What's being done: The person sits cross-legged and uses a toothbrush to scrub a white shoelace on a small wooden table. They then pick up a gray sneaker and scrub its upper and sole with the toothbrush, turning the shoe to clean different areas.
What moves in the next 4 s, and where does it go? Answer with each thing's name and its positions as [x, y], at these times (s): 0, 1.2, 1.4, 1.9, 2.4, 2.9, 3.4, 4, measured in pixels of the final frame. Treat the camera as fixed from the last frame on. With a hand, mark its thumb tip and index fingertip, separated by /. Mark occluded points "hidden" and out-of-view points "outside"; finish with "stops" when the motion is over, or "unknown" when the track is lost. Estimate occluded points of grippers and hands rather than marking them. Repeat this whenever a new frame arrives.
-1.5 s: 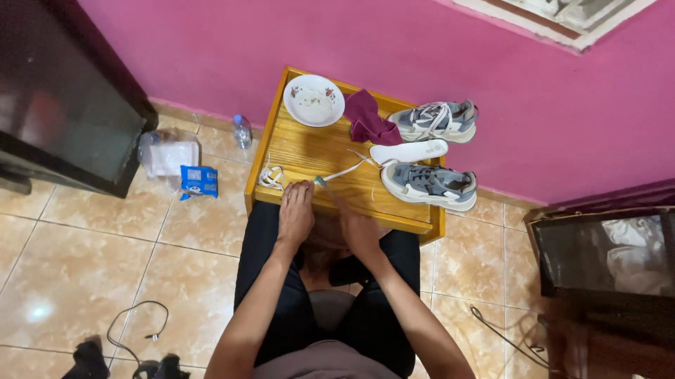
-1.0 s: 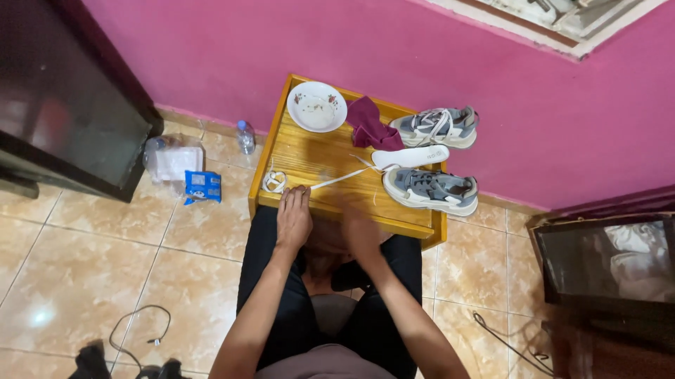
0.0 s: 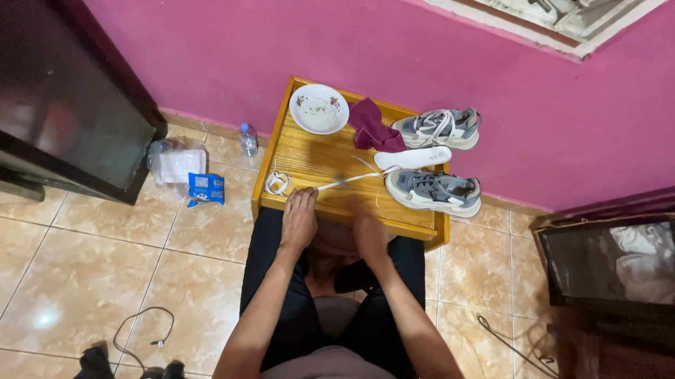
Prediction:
teal toothbrush: [348, 193] [331, 209] [349, 200] [367, 198] [338, 206] [365, 195] [373, 198] [344, 209]
left hand: [311, 208]/[317, 190] [319, 209]/[316, 203] [320, 211]/[318, 203] [320, 211]/[316, 204] [321, 207]/[317, 202] [320, 210]/[317, 201] [319, 207]/[315, 198] [328, 212]/[325, 207]
right hand: [351, 222]/[344, 202] [345, 229]/[340, 213] [357, 227]/[354, 211] [363, 223]/[361, 210] [348, 229]/[344, 210] [371, 225]/[370, 201] [375, 223]/[378, 203] [353, 231]/[349, 211]

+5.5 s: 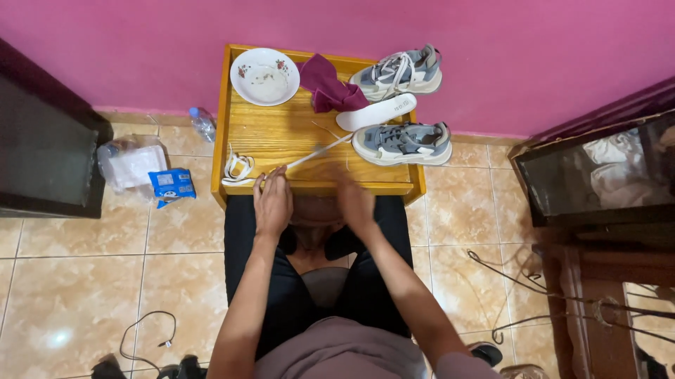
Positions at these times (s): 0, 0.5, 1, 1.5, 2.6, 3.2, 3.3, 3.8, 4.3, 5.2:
teal toothbrush: [330, 162] [309, 175] [330, 157] [343, 159] [305, 168] [310, 175] [338, 162] [342, 159] [319, 166] [341, 154]
white shoelace: [285, 167] [286, 170] [281, 170] [278, 172] [264, 176] [264, 178] [281, 172] [276, 172] [269, 176] [275, 170]
right hand: [336, 189]/[324, 174] [330, 195]/[320, 175] [339, 188]/[335, 165] [347, 187]/[342, 165] [327, 195]/[317, 172] [327, 192]/[320, 183] [336, 184]/[339, 178] [346, 184]/[338, 171] [334, 190]/[325, 169] [348, 183]/[345, 160]

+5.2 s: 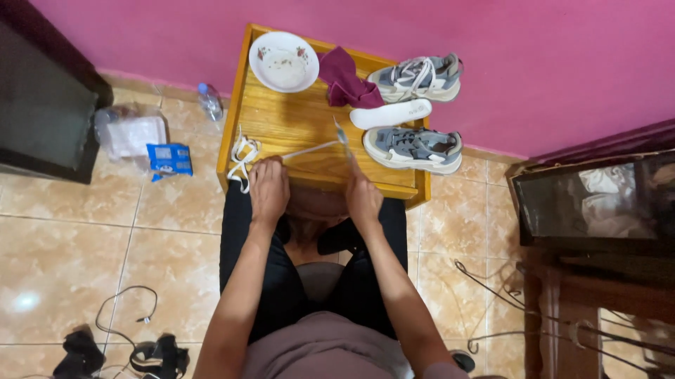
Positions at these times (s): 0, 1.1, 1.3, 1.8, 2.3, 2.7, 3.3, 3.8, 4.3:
teal toothbrush: [347, 149] [325, 162] [333, 156] [341, 156] [351, 152] [327, 156] [358, 153] [339, 159] [331, 149]
white shoelace: [280, 159] [270, 152] [267, 155] [264, 165] [263, 165] [261, 165] [265, 166] [261, 165] [257, 161]
left hand: [287, 169]/[282, 166] [302, 169]/[297, 160] [290, 169]/[284, 157] [296, 169]/[291, 153] [286, 169]/[283, 158] [293, 169]/[289, 157] [299, 171]/[297, 166] [295, 172]/[293, 167] [293, 170]/[292, 168]
right hand: [350, 180]/[350, 156] [338, 187]/[333, 166] [342, 183]/[341, 161] [350, 181]/[347, 161] [350, 176]/[345, 156] [346, 179]/[342, 156] [360, 173]/[356, 153] [350, 183]/[339, 164] [352, 173]/[343, 148]

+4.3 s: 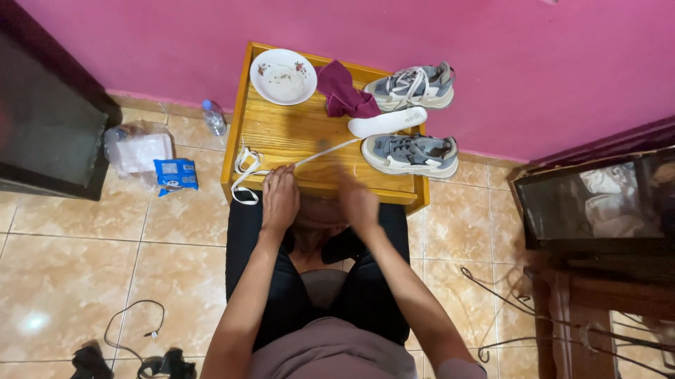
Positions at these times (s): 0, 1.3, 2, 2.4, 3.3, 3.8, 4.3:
teal toothbrush: [332, 160] [317, 88] [298, 95] stops
gray sneaker without laces: [409, 155] [409, 155] [409, 155] [409, 155] [410, 167] [355, 183] [329, 187]
left hand: [296, 181]/[294, 178] [290, 177]/[288, 181] [299, 188]/[297, 194] [302, 187]/[300, 188] [308, 193]/[303, 196] [361, 187]/[356, 186] [337, 209]/[340, 201]
right hand: [353, 183]/[343, 159] [324, 102]/[326, 100] [354, 166]/[351, 159] [415, 231]/[410, 223] [437, 162]/[441, 160] [372, 213]/[383, 206] [347, 224]/[353, 215]

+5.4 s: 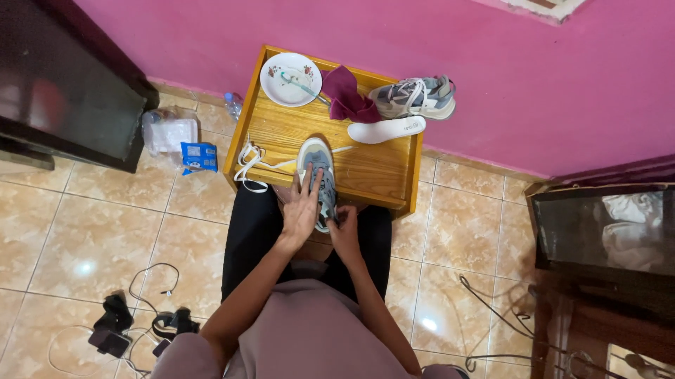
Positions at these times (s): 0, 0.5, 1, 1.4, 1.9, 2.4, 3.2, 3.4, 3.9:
gray sneaker without laces: [320, 182] [319, 182] [325, 185] [330, 194] [321, 189] [328, 182] [324, 177] [320, 176] [315, 176]
white insole: [387, 130] [387, 130] [387, 130] [387, 130] [387, 130] [387, 130] [405, 128] [415, 161] [351, 165]
left hand: [314, 205]/[321, 168] [316, 206]/[319, 174] [323, 195]/[321, 179] [316, 176]/[319, 159] [296, 163]/[299, 158] [294, 167]/[296, 162] [290, 166]/[288, 162] [286, 166]/[285, 161] [284, 169]/[285, 161]
right hand: [328, 219]/[337, 210] [328, 220]/[336, 212] [339, 218]/[346, 210] [348, 226]/[352, 212] [363, 208]/[361, 198] [367, 189]/[367, 180] [401, 137]/[401, 145] [418, 172]/[408, 169] [355, 180]/[355, 174]

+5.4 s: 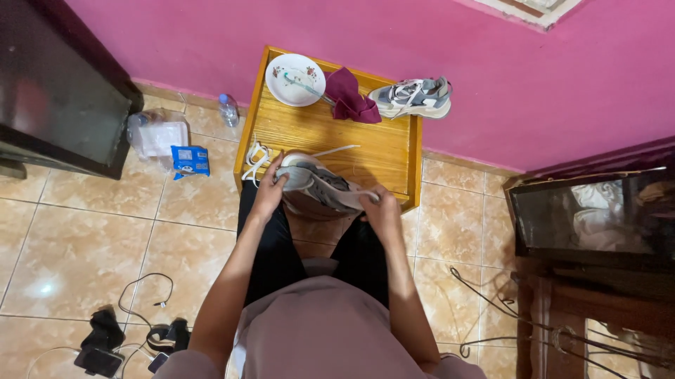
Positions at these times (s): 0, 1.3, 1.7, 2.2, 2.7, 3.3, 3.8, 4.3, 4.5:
gray sneaker without laces: [316, 184] [319, 177] [320, 177] [320, 182] [324, 185] [334, 182] stops
white insole: [346, 196] [330, 214] [329, 211] [327, 211] [328, 215] [335, 211] [347, 193] stops
left hand: [289, 174]/[283, 151] [323, 187]/[308, 164] [316, 195]/[308, 162] [314, 195]/[313, 159] [315, 199]/[311, 163] [330, 195]/[329, 161] [326, 193]/[320, 158] [326, 197]/[315, 163] [327, 199]/[314, 165]
right hand: [368, 193]/[366, 191] [332, 199]/[333, 187] [330, 195]/[333, 185] [324, 184]/[327, 190] [320, 192]/[321, 176] [337, 186]/[333, 170] [356, 210]/[358, 199] [361, 213]/[376, 207] [357, 206]/[370, 201]

